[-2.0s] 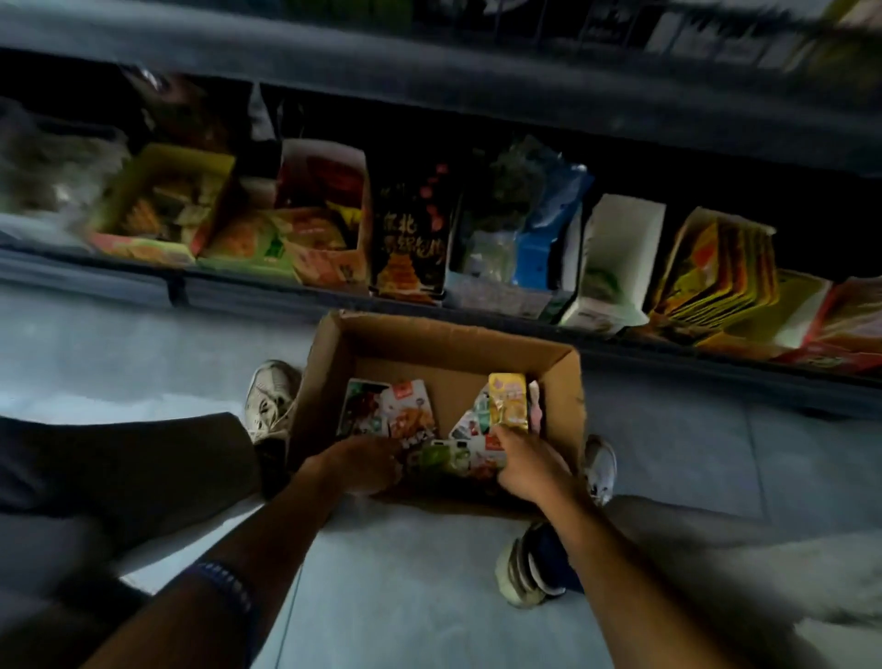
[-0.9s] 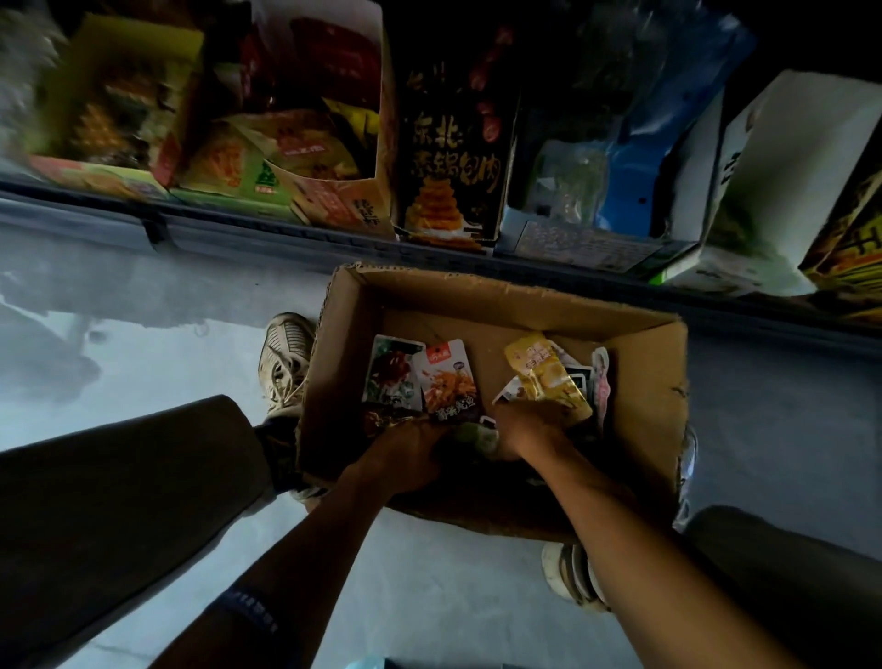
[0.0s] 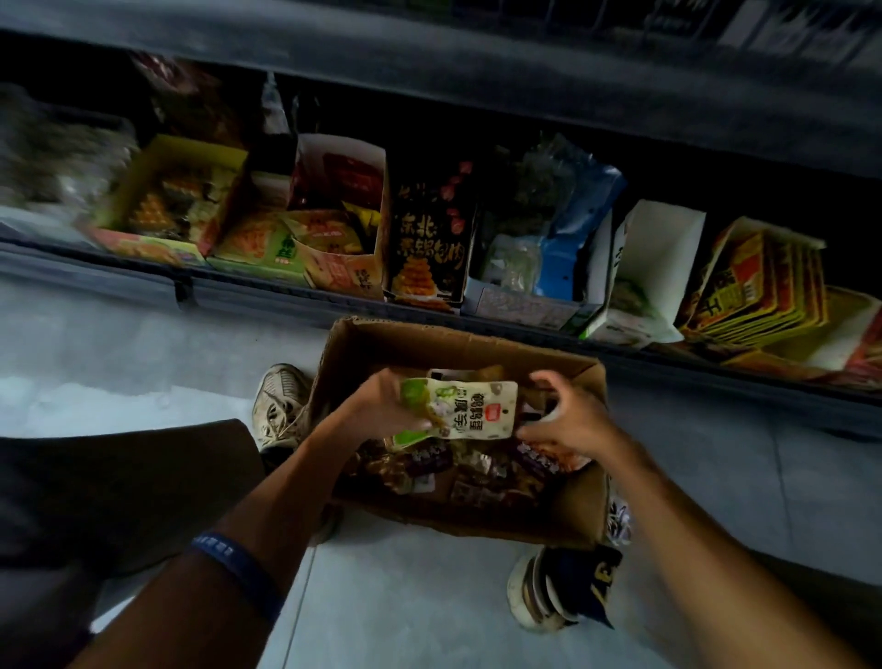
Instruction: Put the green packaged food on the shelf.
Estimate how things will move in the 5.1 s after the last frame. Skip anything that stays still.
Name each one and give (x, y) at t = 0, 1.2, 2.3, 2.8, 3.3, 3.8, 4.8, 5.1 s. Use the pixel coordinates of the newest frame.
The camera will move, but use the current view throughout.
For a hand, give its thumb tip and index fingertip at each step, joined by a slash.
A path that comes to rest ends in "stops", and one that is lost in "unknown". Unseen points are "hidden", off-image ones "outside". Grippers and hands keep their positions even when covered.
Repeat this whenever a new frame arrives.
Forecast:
green and cream quail egg snack pouch: (458, 411) (612, 308) hidden outside stops
mustard-yellow konjac snack pouches: hidden (660, 122) outside outside (524, 51) (609, 126) (735, 17) outside
white and teal pork trotter pouch: hidden (570, 142) outside outside outside outside outside outside
left hand: (426, 426)/(426, 407) (618, 318)/(617, 307) outside outside outside outside outside outside
right hand: (512, 433)/(529, 378) (615, 242)/(624, 190) unknown

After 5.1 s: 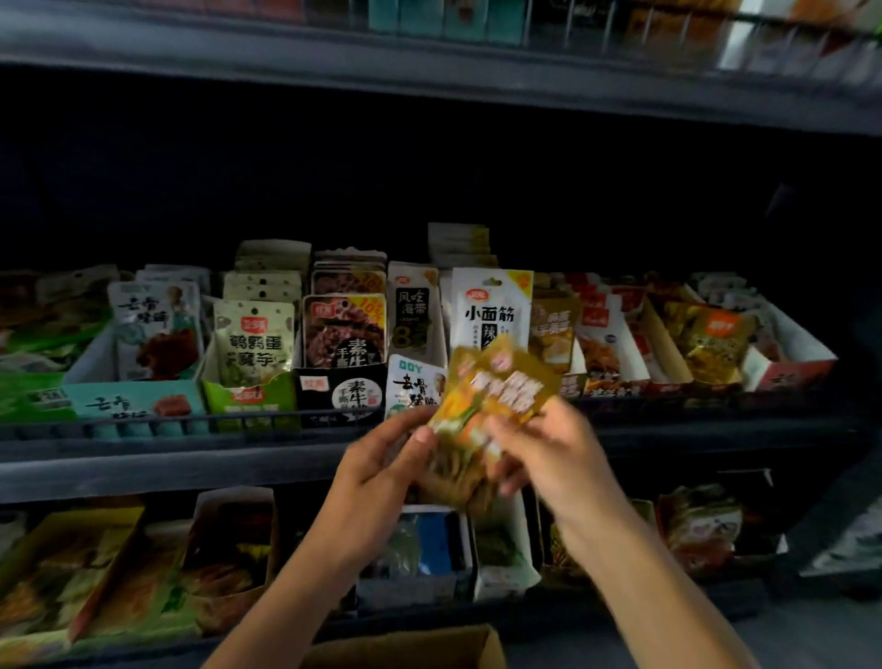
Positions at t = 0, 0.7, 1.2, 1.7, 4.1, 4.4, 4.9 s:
mustard-yellow konjac snack pouches: (485, 418) (562, 337) stops
white and teal pork trotter pouch: (413, 400) (429, 413) (428, 415) (259, 336) hidden hidden (157, 334)
left hand: (429, 431)/(449, 417) (423, 417)/(438, 375) (419, 429)/(429, 383) (150, 393)/(133, 343) outside outside (340, 625)/(374, 666)
right hand: (488, 419)/(489, 400) (572, 337)/(592, 305) (449, 406)/(450, 386) (264, 317)/(268, 304) outside outside (452, 651)/(433, 633)

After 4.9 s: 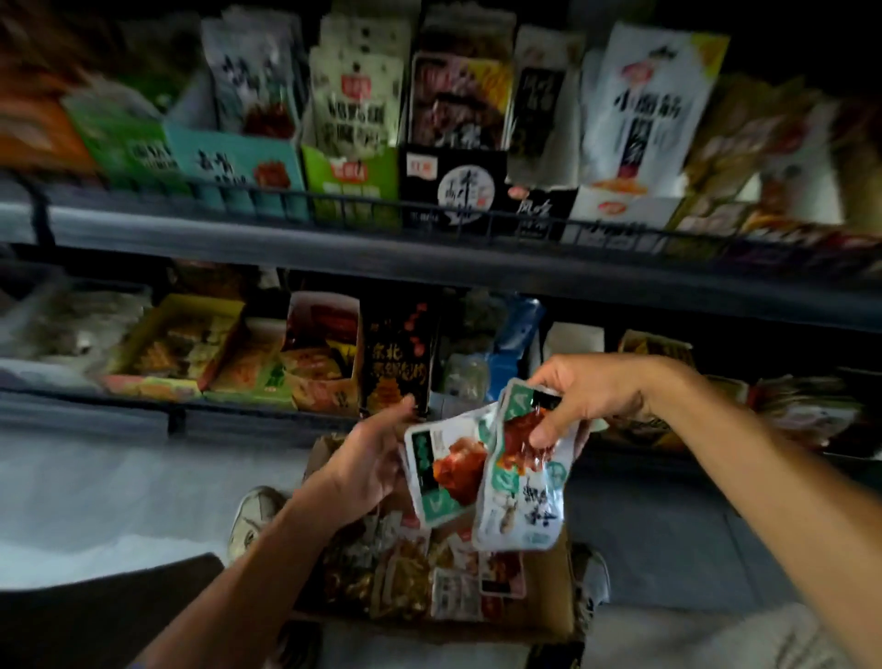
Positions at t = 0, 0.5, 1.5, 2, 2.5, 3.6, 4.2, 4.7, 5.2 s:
stack of white and teal pork trotter pouches: (493, 466) (467, 380) (474, 348) (486, 369) (464, 356) (490, 368) (422, 357) (398, 377) (402, 400)
white and teal pork trotter pouch: hidden hidden hidden hidden (530, 299) (487, 515) (435, 520) stops
left hand: (426, 411)/(456, 448) (449, 353)/(450, 358) (429, 292)/(468, 308) (445, 309)/(466, 321) (485, 366)/(467, 326) (486, 358)/(492, 351) (430, 340)/(424, 323) (420, 350)/(412, 344) (415, 356)/(428, 367)
right hand: (533, 450)/(515, 434) (473, 333)/(492, 310) (501, 322)/(503, 302) (519, 353)/(501, 290) (551, 267)/(581, 215) (504, 313)/(530, 256) (552, 302)/(557, 257) (487, 340)/(501, 294) (463, 359)/(471, 331)

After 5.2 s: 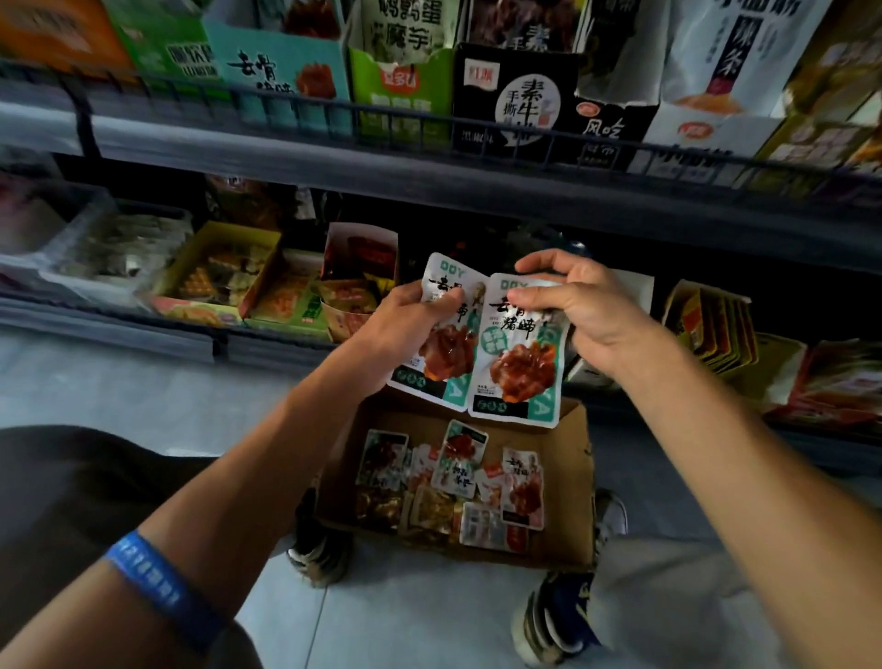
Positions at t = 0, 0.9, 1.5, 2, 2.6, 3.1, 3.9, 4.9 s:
stack of white and teal pork trotter pouches: (444, 334) (297, 393) (326, 348) (375, 343) (352, 415) (351, 412) (363, 197) outside
white and teal pork trotter pouch: (382, 459) (382, 459) (443, 331) (431, 315) (340, 365) (340, 373) (332, 82) outside
white and teal pork trotter pouch: (459, 458) (459, 458) (459, 458) (461, 456) (463, 454) (481, 452) (421, 236) (335, 34)
left hand: (459, 290)/(472, 302) (301, 371)/(291, 378) (328, 334)/(324, 324) (382, 306)/(420, 311) (371, 383)/(360, 372) (371, 389)/(365, 376) (314, 76)/(331, 91) outside
right hand: (510, 296)/(520, 267) (390, 462)/(406, 432) (475, 357)/(474, 350) (397, 394)/(396, 378) (482, 454)/(471, 436) (454, 456)/(447, 437) (373, 155)/(415, 124) outside

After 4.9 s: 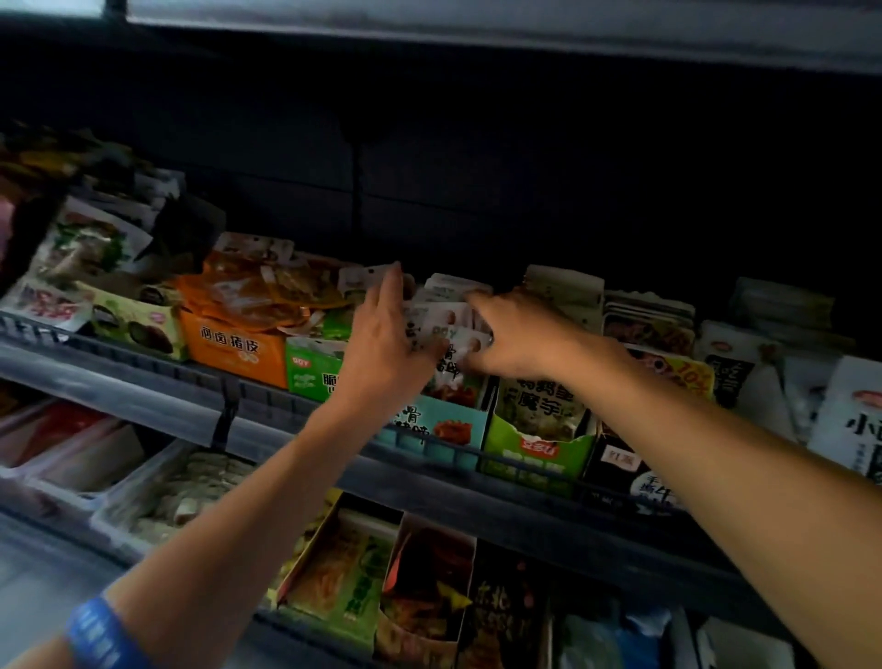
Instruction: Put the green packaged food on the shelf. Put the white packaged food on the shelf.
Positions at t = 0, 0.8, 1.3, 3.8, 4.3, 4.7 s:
stack of white and teal pork trotter pouches: (444, 352) (424, 349) (429, 350) hidden hidden hidden
white and teal pork trotter pouch: (436, 331) (408, 336) (414, 335) hidden hidden hidden
left hand: (440, 340)/(409, 274) (460, 415)/(434, 397) (460, 417)/(435, 397) outside outside outside
right hand: (456, 361)/(462, 306) (504, 318)/(482, 328) (477, 329)/(494, 343) outside outside outside

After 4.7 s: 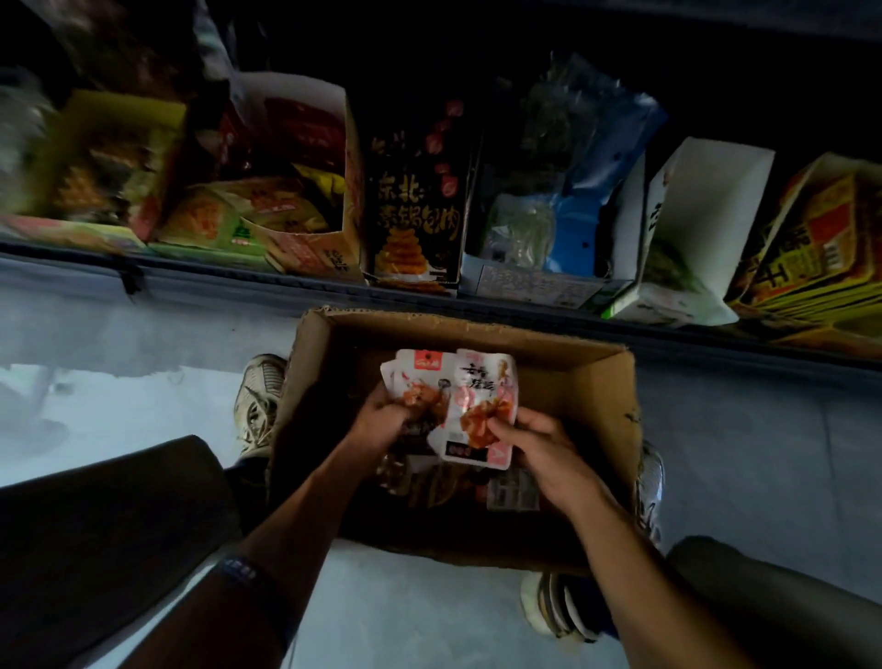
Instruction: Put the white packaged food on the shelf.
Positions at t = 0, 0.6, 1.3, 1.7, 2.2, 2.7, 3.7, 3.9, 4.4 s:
pink and white pork trotter pouches: (480, 408) (390, 407) (375, 432) (386, 424) (441, 306) outside hidden hidden hidden
small red and silver snack packet: (514, 490) (514, 490) (495, 491) (501, 455) (652, 421) hidden hidden hidden hidden
gold and orange fish snack pouch: hidden hidden (442, 431) (444, 411) (499, 305) outside hidden hidden hidden
white snack pouch with red logo: (423, 386) (468, 425) (475, 459) (476, 383) (575, 173) hidden hidden hidden hidden
left hand: (429, 401)/(429, 385) (413, 413)/(408, 397) (398, 441)/(388, 423) (426, 435)/(410, 410) (536, 251)/(528, 236) unknown
right hand: (482, 425)/(476, 411) (469, 442)/(474, 401) (496, 483)/(507, 460) (482, 445)/(480, 426) (567, 300)/(563, 248) unknown

